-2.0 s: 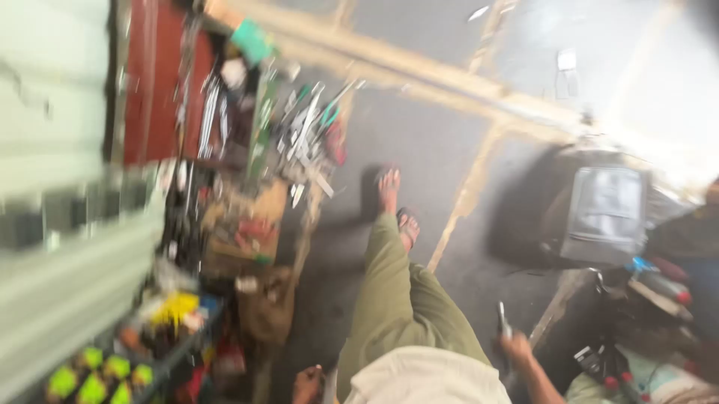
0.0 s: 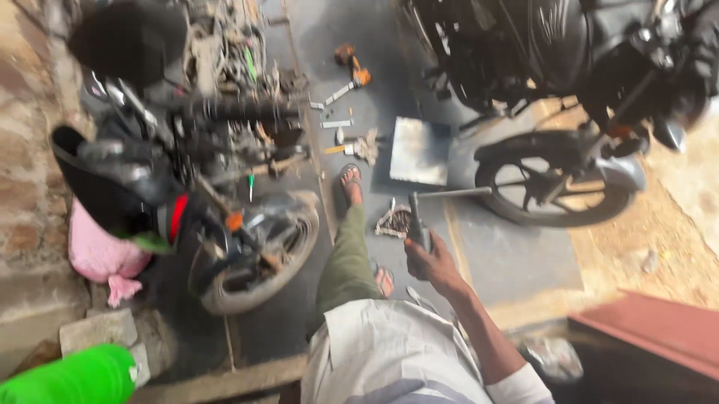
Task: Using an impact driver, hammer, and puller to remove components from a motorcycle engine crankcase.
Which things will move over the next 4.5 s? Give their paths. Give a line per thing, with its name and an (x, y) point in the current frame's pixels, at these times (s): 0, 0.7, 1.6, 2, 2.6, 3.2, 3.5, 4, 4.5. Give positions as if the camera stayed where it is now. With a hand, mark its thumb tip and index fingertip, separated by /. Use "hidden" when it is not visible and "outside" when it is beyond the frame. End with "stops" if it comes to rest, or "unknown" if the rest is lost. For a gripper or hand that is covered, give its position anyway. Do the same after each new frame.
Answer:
grey T-handle flywheel puller: (418, 228) (383, 119) (374, 107) (364, 127) (355, 161) (364, 168) stops
orange cordless impact driver: (355, 67) (355, 67) (355, 67) (355, 67) (355, 67) (341, 85) (345, 87) (370, 100) (344, 74)
long steel socket extension bar: (338, 94) (338, 94) (338, 94) (338, 94) (338, 94) (338, 94) (332, 128) (338, 97) (338, 97)
short chrome socket: hidden hidden hidden hidden (364, 165) (356, 192) hidden hidden hidden
left hand: (300, 372)/(303, 388) (327, 343)/(333, 353) (404, 284)/(411, 287) (371, 175)/(373, 182) (367, 164)/(366, 162) (355, 185)/(361, 187) (362, 162)/(370, 165) (357, 137)/(361, 133) (361, 152)/(363, 153)
right hand: (408, 239)/(411, 239) (396, 147)/(401, 133) (383, 125)/(384, 126) (379, 141)/(374, 137) (370, 172)/(363, 163) (360, 95)/(346, 104) (359, 97)/(349, 109) (384, 103)/(370, 112) (343, 83)/(339, 79)

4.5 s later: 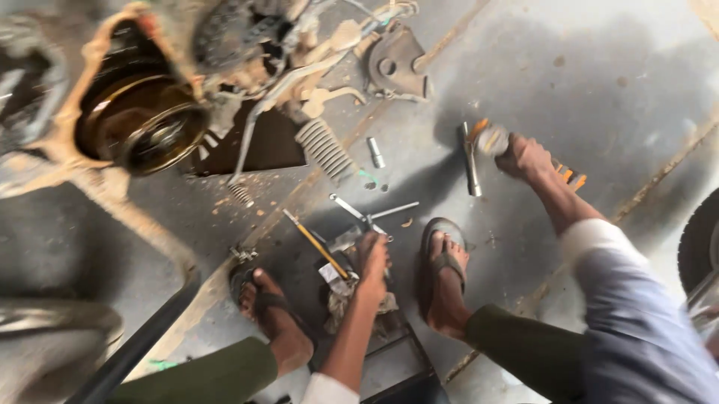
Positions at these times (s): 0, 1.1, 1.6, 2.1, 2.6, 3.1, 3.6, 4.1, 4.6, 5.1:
orange cordless impact driver: (519, 157) (520, 152) (505, 167) (495, 160) (495, 164) (370, 314) outside (294, 372) (271, 382) outside
long steel socket extension bar: (471, 163) (471, 163) (471, 163) (414, 196) (304, 280) (249, 357) stops
short chrome socket: hidden hidden hidden hidden hidden (272, 280) (157, 327) (175, 273) (186, 270) (192, 270)
left hand: (383, 235)/(383, 239) (375, 242)/(377, 249) (432, 215)/(424, 222) (421, 197)/(417, 204) (310, 279)/(302, 285) (274, 271)/(283, 271) (115, 315)/(165, 314) (145, 323)/(143, 278) (152, 283)/(187, 264) (194, 280)/(183, 250)
right hand: (501, 155)/(506, 145) (505, 162)/(502, 158) (483, 179)/(472, 169) (478, 170)/(467, 159) (467, 150)/(478, 161) (373, 308)/(363, 269) (299, 353)/(311, 336) (285, 329)/(298, 310) (274, 327)/(273, 309) (258, 339)/(249, 333)

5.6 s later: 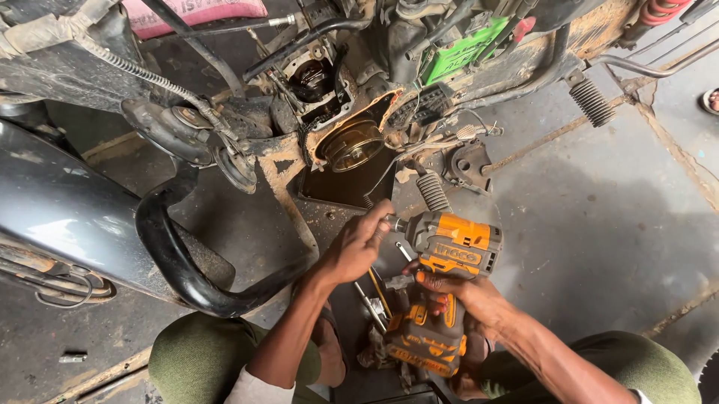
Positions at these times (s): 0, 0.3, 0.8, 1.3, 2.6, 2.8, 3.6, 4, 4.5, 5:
orange cordless impact driver: (445, 288) (441, 295) (409, 221) (406, 209) (392, 218) (394, 223) (395, 224) (394, 223) (395, 214) (396, 213)
short chrome socket: (391, 221) (400, 224) (376, 176) (379, 161) (368, 174) (370, 180) (371, 176) (372, 177) (369, 166) (369, 168)
left hand: (379, 230)/(392, 218) (384, 238)/(405, 214) (375, 186)/(370, 179) (373, 185)/(374, 171) (358, 153)/(364, 163) (348, 154)/(357, 159) (345, 151)/(366, 156) (348, 158)/(360, 165) (356, 163)/(371, 160) (361, 161)/(372, 163)
right hand: (423, 280)/(412, 271) (421, 279)/(406, 276) (388, 230)/(391, 221) (376, 224)/(371, 222) (382, 230)/(384, 215) (383, 236)/(383, 224) (383, 234)/(383, 226) (383, 234)/(384, 221) (381, 225)/(384, 212) (383, 223)/(386, 212)

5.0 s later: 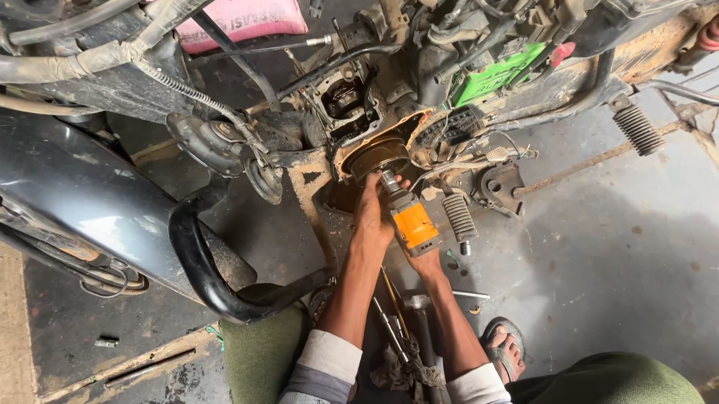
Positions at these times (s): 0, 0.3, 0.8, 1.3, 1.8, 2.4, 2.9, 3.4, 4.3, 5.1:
grey T-handle flywheel puller: (425, 336) (425, 336) (425, 336) (425, 336) (425, 336) (425, 336) (425, 336) (425, 336) (425, 336) (508, 332)
orange cordless impact driver: (412, 224) (424, 242) (494, 302) (520, 297) (557, 296) (561, 310) (555, 319) (567, 330) (607, 334) (607, 334)
short chrome socket: (388, 180) (393, 203) (443, 337) hidden hidden (488, 284) (509, 298) (536, 316) (570, 320) (570, 320)
left hand: (378, 171)/(389, 174) (378, 187)/(381, 187) (415, 257)/(424, 259) (436, 308)/(440, 298) outside outside outside outside (466, 385)/(462, 393) (470, 359)/(452, 344)
right hand: (399, 234)/(402, 223) (412, 253)/(414, 237) (483, 301)/(480, 258) (490, 290)/(492, 269) (538, 277)/(561, 268) (557, 283)/(562, 280) (541, 288)/(548, 279) (552, 320)/(547, 295) (525, 293)/(516, 277) (490, 336)/(501, 334)

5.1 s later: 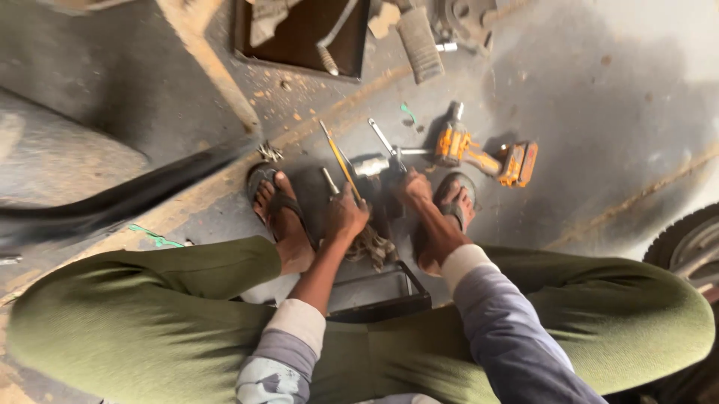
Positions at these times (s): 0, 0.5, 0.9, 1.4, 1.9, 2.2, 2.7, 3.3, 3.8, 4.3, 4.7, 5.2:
grey T-handle flywheel puller: (402, 172) (431, 166) outside (274, 144) (212, 115) (223, 116) (242, 1) outside outside outside outside outside
left hand: (366, 201)/(350, 186) (355, 156)/(373, 165) (324, 134)/(322, 99) outside outside outside outside (364, 126)/(353, 89) (349, 103)/(342, 93) (342, 96)/(339, 84) (336, 91)/(336, 85) (340, 91)/(337, 87)
right hand: (393, 180)/(405, 178) (439, 143)/(440, 126) (437, 279)/(420, 196) (360, 293)/(324, 245) (387, 250)/(361, 206) (437, 161)/(444, 137) (296, 39)/(304, 64) (278, 0)/(287, 10) outside outside outside outside

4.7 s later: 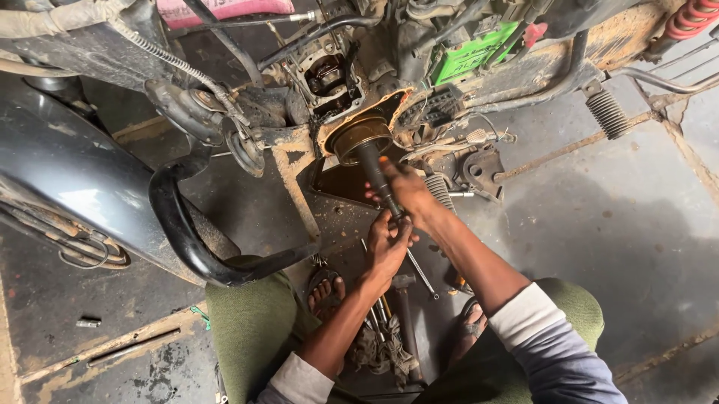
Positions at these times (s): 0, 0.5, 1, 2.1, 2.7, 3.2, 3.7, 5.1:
grey T-handle flywheel puller: (379, 181) (380, 180) (381, 175) (378, 184) (375, 184) (374, 173) (373, 173) (376, 166)
left hand: (412, 218)/(411, 215) (414, 218)/(412, 216) (417, 219)/(415, 212) (411, 222)/(408, 218) (407, 220)/(405, 216) (406, 219)/(403, 213) (404, 216)/(403, 212) (404, 212)/(401, 204)
right hand: (385, 159)/(380, 162) (386, 156)/(378, 172) (374, 169)/(380, 172) (377, 157)/(370, 163) (371, 155)/(372, 157) (370, 158)/(372, 156) (381, 153)/(366, 162) (375, 148)/(377, 149)

